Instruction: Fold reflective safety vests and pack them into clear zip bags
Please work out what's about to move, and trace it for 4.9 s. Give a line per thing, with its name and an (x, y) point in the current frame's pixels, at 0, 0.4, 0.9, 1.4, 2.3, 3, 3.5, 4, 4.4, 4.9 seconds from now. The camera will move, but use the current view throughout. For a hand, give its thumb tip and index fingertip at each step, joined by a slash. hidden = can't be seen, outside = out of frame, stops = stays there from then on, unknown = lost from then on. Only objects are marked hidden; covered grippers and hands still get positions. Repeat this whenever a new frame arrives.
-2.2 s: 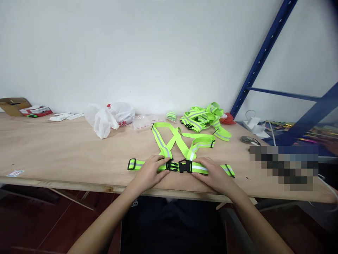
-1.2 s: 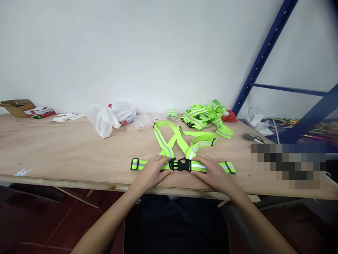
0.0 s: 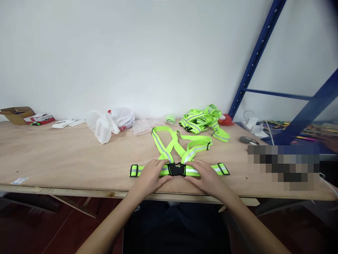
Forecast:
left hand: (171, 177)/(171, 163) (142, 173)/(144, 159) (136, 175)/(138, 163) (136, 172)/(137, 162) (138, 174)/(140, 165) (133, 182)/(139, 171) (131, 183)/(136, 170) (131, 182)/(137, 170) (135, 183)/(139, 168) (187, 208)/(189, 179)
right hand: (187, 176)/(184, 165) (220, 172)/(216, 160) (218, 175)/(212, 162) (221, 176)/(215, 168) (225, 188)/(213, 174) (229, 179)/(221, 169) (230, 180)/(222, 168) unknown

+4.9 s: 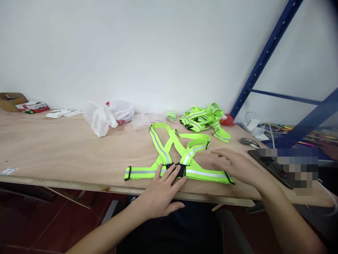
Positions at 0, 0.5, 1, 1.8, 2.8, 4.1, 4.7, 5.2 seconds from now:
left hand: (184, 207)/(188, 178) (183, 192)/(186, 178) (182, 180)/(183, 174) (186, 173)/(181, 170) (184, 175)/(179, 179) (183, 173)/(187, 174) (189, 176)/(186, 161) (196, 185)/(184, 175)
right hand: (212, 160)/(209, 154) (200, 144)/(202, 140) (201, 143)/(205, 136) (204, 141)/(205, 136) (205, 135)/(206, 132) (194, 129)/(195, 124) (191, 123)/(192, 120) (187, 119)/(186, 117)

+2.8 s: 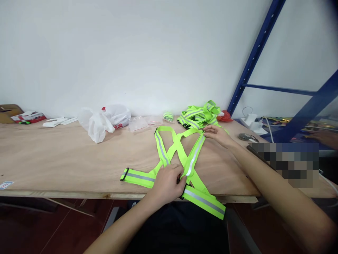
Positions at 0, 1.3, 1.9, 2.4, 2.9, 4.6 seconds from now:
left hand: (184, 177)/(179, 181) (182, 174)/(187, 175) (189, 177)/(185, 162) (197, 185)/(184, 177) (198, 200)/(189, 173) (175, 181)/(184, 175)
right hand: (203, 134)/(204, 130) (191, 128)/(192, 124) (188, 123)/(189, 120) (184, 119)/(183, 116) (180, 116)/(177, 115) (223, 202)/(228, 196)

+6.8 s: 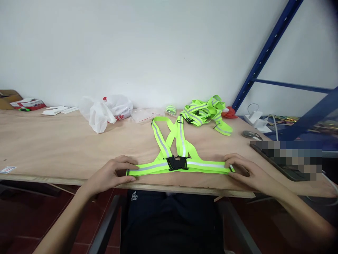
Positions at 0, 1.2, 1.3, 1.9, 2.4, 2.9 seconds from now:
left hand: (135, 176)/(141, 169) (155, 123)/(158, 119) (155, 121)/(158, 117) (161, 107)/(164, 106) (163, 106)/(167, 106) (164, 105)/(166, 104)
right hand: (227, 169)/(226, 169) (165, 181)/(161, 171) (165, 180)/(161, 172) (168, 181)/(163, 174) (172, 176)/(162, 172) (174, 178)/(162, 172)

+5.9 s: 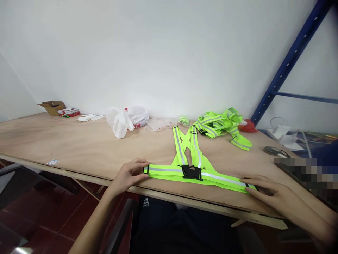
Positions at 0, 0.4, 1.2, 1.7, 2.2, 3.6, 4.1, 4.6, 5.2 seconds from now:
neon green reflective safety vest: (189, 159) (189, 159) (190, 161) (190, 160) (196, 160) stops
left hand: (148, 174)/(151, 165) (150, 178)/(154, 164) (151, 177)/(154, 167) (148, 167)/(152, 162) (193, 156)/(195, 150) (209, 183)/(210, 181) (209, 184)/(210, 184) (217, 198)/(215, 179) (229, 207)/(216, 179)
right hand: (246, 186)/(241, 181) (201, 186)/(194, 174) (197, 181)/(193, 174) (196, 185)/(191, 180) (197, 186)/(191, 178) (217, 192)/(210, 189) (216, 192)/(211, 193) (255, 194)/(252, 173) (259, 185)/(250, 169)

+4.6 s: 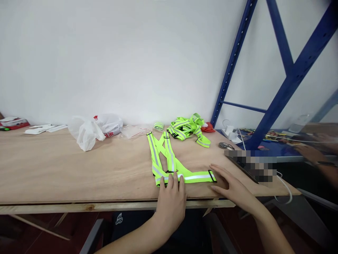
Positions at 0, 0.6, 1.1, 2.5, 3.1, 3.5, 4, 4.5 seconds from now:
left hand: (184, 193)/(183, 176) (193, 198)/(183, 176) (191, 195)/(183, 177) (159, 178)/(164, 177) (161, 177)/(162, 181) (166, 184)/(166, 179) (165, 197)/(167, 181) (159, 198)/(161, 192)
right hand: (211, 182)/(209, 165) (211, 174)/(207, 162) (178, 168)/(174, 159) (170, 180)/(165, 178) (172, 184)/(160, 177) (172, 186)/(162, 176) (172, 201)/(163, 179) (172, 197)/(159, 189)

